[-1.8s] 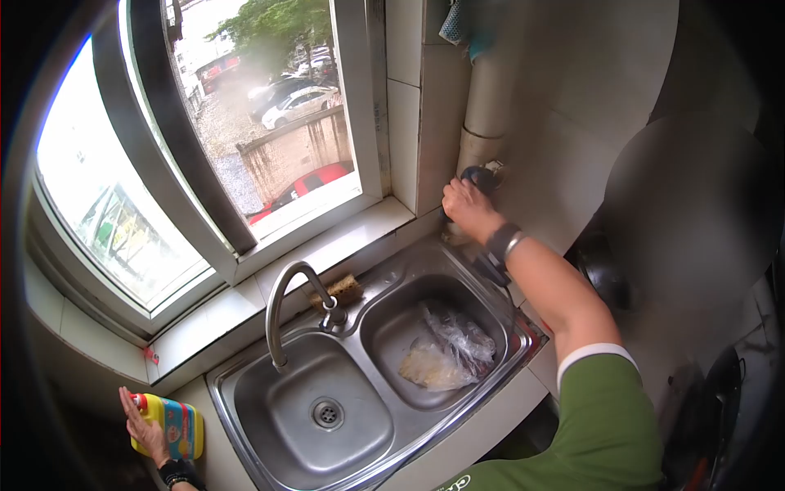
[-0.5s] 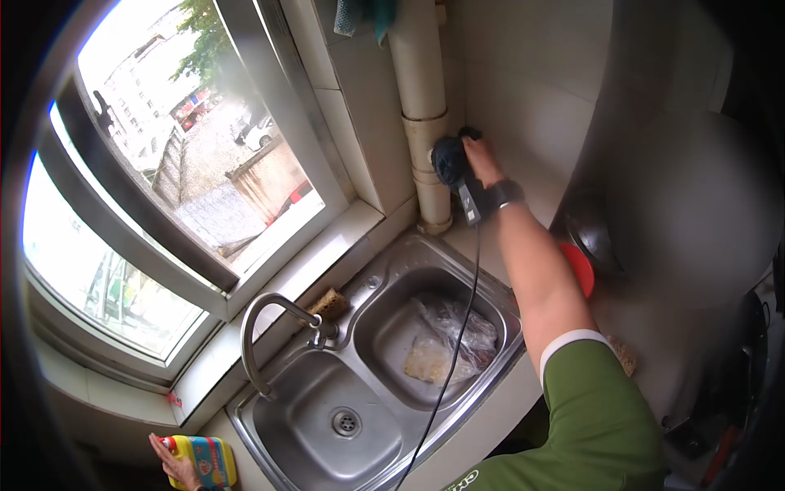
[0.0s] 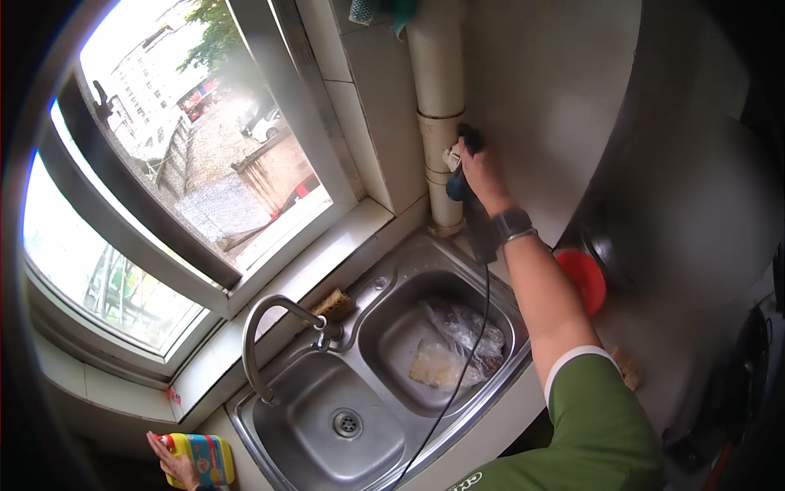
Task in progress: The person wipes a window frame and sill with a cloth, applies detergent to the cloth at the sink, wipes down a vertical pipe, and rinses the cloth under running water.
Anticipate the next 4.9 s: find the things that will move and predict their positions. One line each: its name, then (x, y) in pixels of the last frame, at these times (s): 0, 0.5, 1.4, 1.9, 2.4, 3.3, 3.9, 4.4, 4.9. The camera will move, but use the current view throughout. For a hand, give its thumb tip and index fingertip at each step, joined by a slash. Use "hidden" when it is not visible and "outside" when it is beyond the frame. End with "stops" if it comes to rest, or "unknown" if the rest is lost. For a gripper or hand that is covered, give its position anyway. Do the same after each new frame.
dark blue cloth: (461, 172) (483, 192) (470, 210) (466, 206) (462, 202) (410, 195) (401, 177) (407, 155) (413, 194)
right hand: (465, 144)/(468, 137) (488, 155)/(490, 162) (481, 185)/(482, 189) unknown

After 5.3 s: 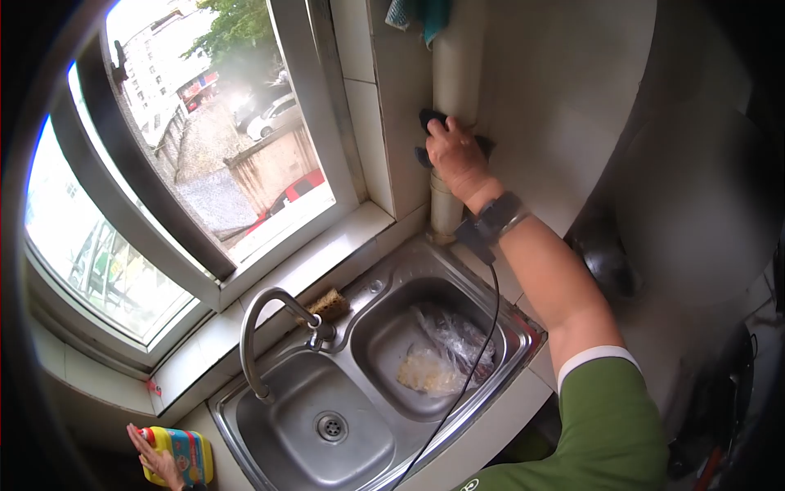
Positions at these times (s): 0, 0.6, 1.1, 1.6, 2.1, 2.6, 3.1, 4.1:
dark blue cloth: (432, 133) (511, 88) (505, 160) (477, 171) (434, 211) (443, 171) (435, 196) (452, 225)
right hand: (434, 149)/(435, 149) (492, 90)/(496, 85) (501, 139)/(501, 148) (473, 151)/(478, 153) (451, 200)/(452, 196) (454, 169)/(454, 163) (447, 187)/(449, 184) (458, 210)/(458, 205)

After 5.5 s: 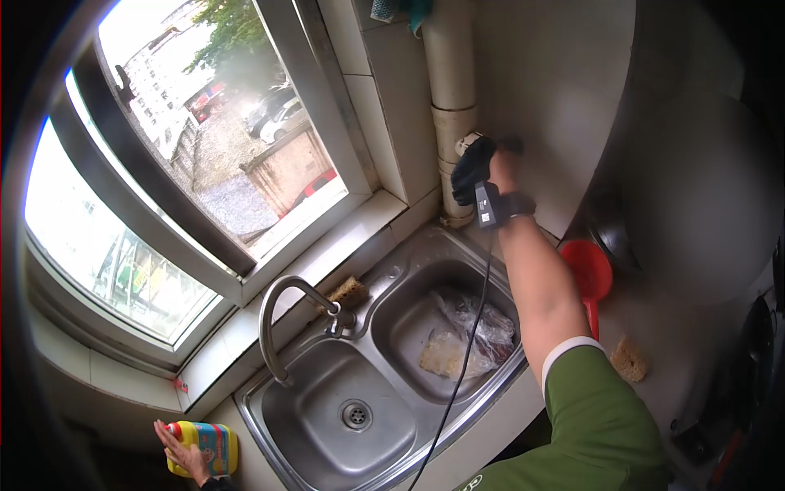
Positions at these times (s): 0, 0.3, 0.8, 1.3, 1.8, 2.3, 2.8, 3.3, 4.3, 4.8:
dark blue cloth: (472, 168) (472, 212) (456, 148) (461, 157) (482, 159) (470, 201) (427, 203) (463, 240) (450, 241) (467, 249)
right hand: (493, 147)/(492, 150) (484, 174)/(481, 182) (470, 162)/(465, 143) (468, 185)/(471, 160) (480, 131)/(487, 123) (466, 203)/(478, 192) (439, 202)/(436, 193) (470, 237)/(460, 233) (457, 245)/(453, 238) (479, 261)/(480, 256)

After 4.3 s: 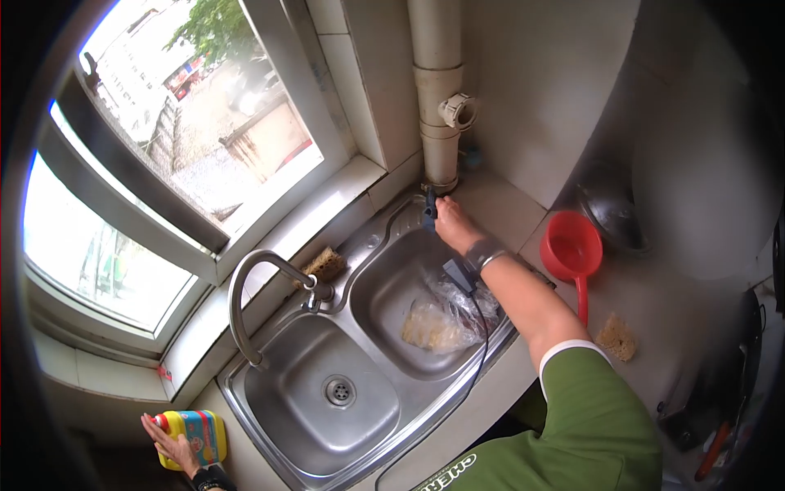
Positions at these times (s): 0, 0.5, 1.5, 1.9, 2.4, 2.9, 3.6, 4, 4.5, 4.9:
dark blue cloth: (432, 209) (450, 217) (492, 205) (486, 206) (402, 283) (296, 398) (294, 398) (312, 397) (310, 387) (322, 377)
chrome faucet handle: (314, 300) (314, 300) (314, 300) (314, 300) (314, 300) (313, 304) (312, 312) (304, 310) (298, 317) (298, 317)
left hand: (175, 437)/(143, 415) (176, 438)/(143, 415) (175, 437)/(142, 415) (174, 434)/(142, 413) (173, 436)/(143, 413) (217, 435)/(201, 422) (296, 413)/(287, 392) (314, 404)/(303, 383) (292, 386)/(309, 373) (309, 387)/(317, 370)
right hand: (440, 212)/(435, 206) (462, 229)/(464, 224) (493, 187)/(501, 190) (473, 206)/(481, 187) (389, 268)/(382, 264) (285, 387)/(276, 377) (293, 308)/(296, 303) (297, 326)/(292, 309) (316, 394)/(308, 387) (321, 365)/(316, 354)

